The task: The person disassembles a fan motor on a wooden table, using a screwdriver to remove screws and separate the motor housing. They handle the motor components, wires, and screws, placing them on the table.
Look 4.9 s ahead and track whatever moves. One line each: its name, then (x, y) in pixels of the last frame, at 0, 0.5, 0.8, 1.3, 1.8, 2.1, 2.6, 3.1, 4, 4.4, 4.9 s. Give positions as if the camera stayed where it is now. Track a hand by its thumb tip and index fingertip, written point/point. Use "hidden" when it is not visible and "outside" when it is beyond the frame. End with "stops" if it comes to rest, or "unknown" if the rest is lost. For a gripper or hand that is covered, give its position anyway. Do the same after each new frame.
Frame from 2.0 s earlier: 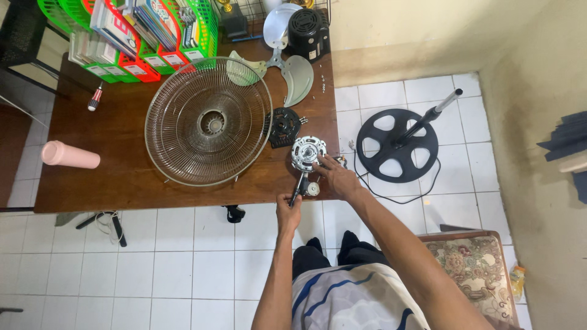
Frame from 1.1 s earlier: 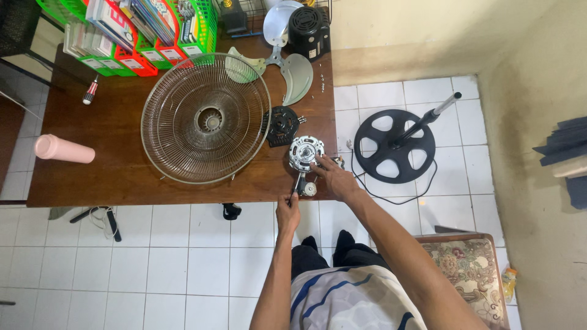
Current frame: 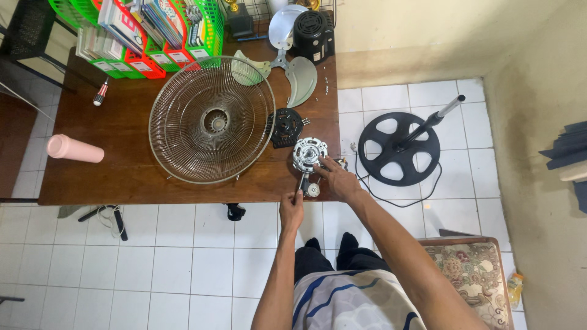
right hand: (331, 184)/(313, 163) (332, 184)/(314, 163) (333, 182)/(314, 163) (333, 182)/(314, 163) (335, 183)/(315, 163) (333, 183)/(315, 163) (333, 183)/(315, 164) (330, 184)/(314, 163) (304, 170)/(306, 175) (303, 171)/(304, 175) (299, 173)/(299, 176)

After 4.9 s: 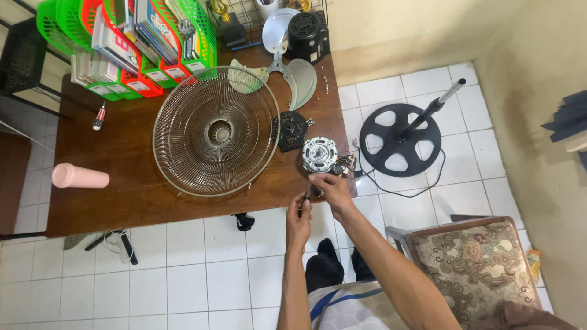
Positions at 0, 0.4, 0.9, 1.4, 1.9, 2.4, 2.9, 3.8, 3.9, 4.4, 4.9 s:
black-handled screwdriver: (306, 196) (296, 207) (248, 247) (246, 267) (233, 257) (237, 241) (233, 248) (230, 238) (230, 238) (235, 249) (247, 239)
small metal screw: hidden (305, 173) (283, 216) (278, 232) (268, 231) (267, 226) (267, 221) (263, 223) (266, 223) (275, 226) (280, 214)
left hand: (309, 201)/(309, 195) (301, 212)/(303, 204) (276, 218)/(278, 203) (277, 239)/(271, 228) (262, 236)/(266, 230) (262, 223)/(273, 225) (268, 228)/(262, 220) (262, 227)/(263, 220) (262, 228)/(264, 220) (275, 233)/(271, 220) (281, 222)/(274, 212)
right hand: (313, 178)/(312, 181) (313, 176)/(308, 173) (290, 220)/(284, 217) (284, 236)/(274, 234) (281, 232)/(280, 229) (272, 236)/(268, 226) (275, 223)/(269, 220) (267, 231)/(268, 225) (271, 227)/(271, 220) (284, 222)/(277, 223) (288, 209)/(285, 217)

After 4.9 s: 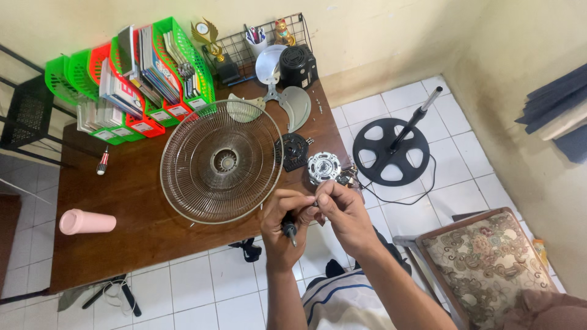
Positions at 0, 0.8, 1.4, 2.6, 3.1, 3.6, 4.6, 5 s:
black-handled screwdriver: (290, 229) (311, 161) (352, 148) (315, 157) (304, 155) (306, 154) (303, 156) (284, 168)
small metal screw: (316, 203) (329, 159) (358, 149) (337, 163) (324, 136) (307, 129) stops
left hand: (319, 209)/(311, 201) (333, 141)/(335, 147) (373, 129)/(368, 125) (333, 148)/(336, 153) (314, 147)/(311, 147) (309, 148)/(308, 146) (307, 151)/(303, 151) (289, 167)/(290, 164)
right hand: (323, 197)/(319, 207) (346, 141)/(345, 135) (373, 128)/(365, 135) (344, 141)/(342, 134) (326, 122)/(325, 119) (309, 118)/(308, 117) (320, 128)/(322, 124) (349, 137)/(348, 135)

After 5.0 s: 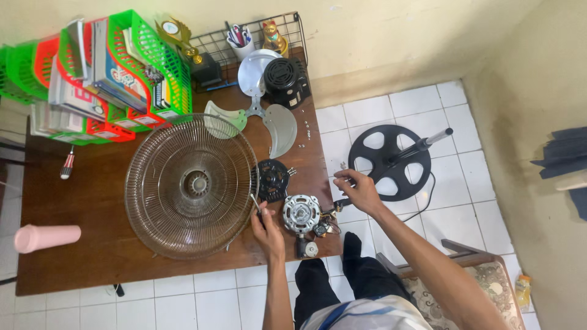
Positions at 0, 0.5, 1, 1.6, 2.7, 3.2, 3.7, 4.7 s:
black-handled screwdriver: (259, 210) (261, 245) (260, 256) (260, 239) (267, 206) (266, 193) stops
left hand: (264, 211)/(266, 203) (265, 245)/(267, 233) (262, 255)/(255, 242) (266, 247)/(264, 244) (270, 211)/(267, 209) (273, 194)/(267, 195) (274, 192)/(266, 195) (292, 209)/(280, 204)
right hand: (336, 182)/(336, 176) (325, 223)/(321, 215) (276, 272)/(280, 260) (263, 258)/(268, 252) (269, 271)/(275, 260) (290, 267)/(292, 253) (299, 265)/(299, 251) (305, 215)/(314, 208)

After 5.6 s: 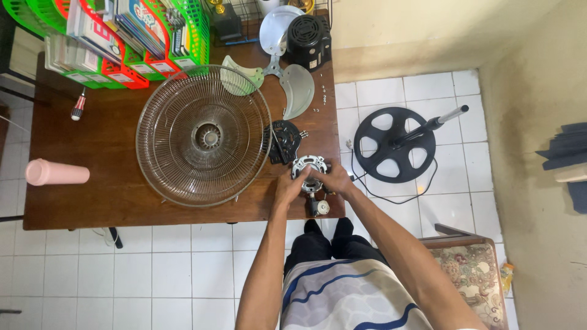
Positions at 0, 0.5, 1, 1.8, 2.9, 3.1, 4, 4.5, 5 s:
left hand: (309, 168)/(306, 170) (305, 166)/(303, 169) (304, 167)/(300, 170) (283, 172)/(286, 163) (311, 192)/(293, 169) (310, 194)/(294, 172) (312, 193)/(294, 171) (290, 182)/(292, 171) (310, 193)/(295, 172)
right hand: (310, 172)/(326, 161) (307, 169)/(325, 162) (306, 170)/(322, 164) (308, 182)/(324, 150) (299, 195)/(301, 150) (292, 193)/(306, 151) (299, 199)/(303, 153) (293, 192)/(310, 154) (297, 195)/(304, 152)

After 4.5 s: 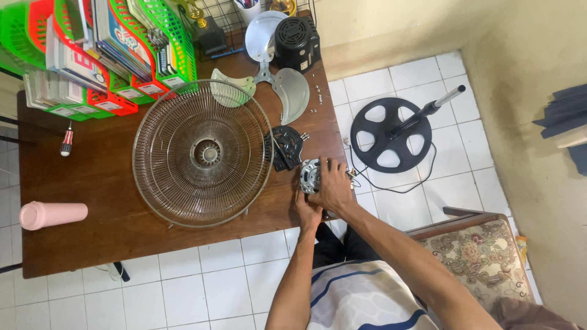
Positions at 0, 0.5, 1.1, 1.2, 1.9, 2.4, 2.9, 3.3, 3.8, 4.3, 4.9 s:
left hand: (305, 189)/(305, 178) (327, 197)/(308, 178) (327, 196)/(308, 178) (309, 188)/(306, 177) (314, 177)/(297, 167) (317, 177)/(301, 169) (316, 173)/(300, 167) (321, 202)/(305, 173) (321, 198)/(305, 169) stops
right hand: (312, 199)/(324, 157) (317, 201)/(317, 156) (317, 204)/(315, 157) (313, 198)/(323, 155) (318, 178)/(334, 161) (318, 179)/(332, 161) (319, 175)/(335, 158) (318, 191)/(325, 149) (320, 204)/(311, 159) (326, 204)/(310, 158) (318, 205)/(312, 158)

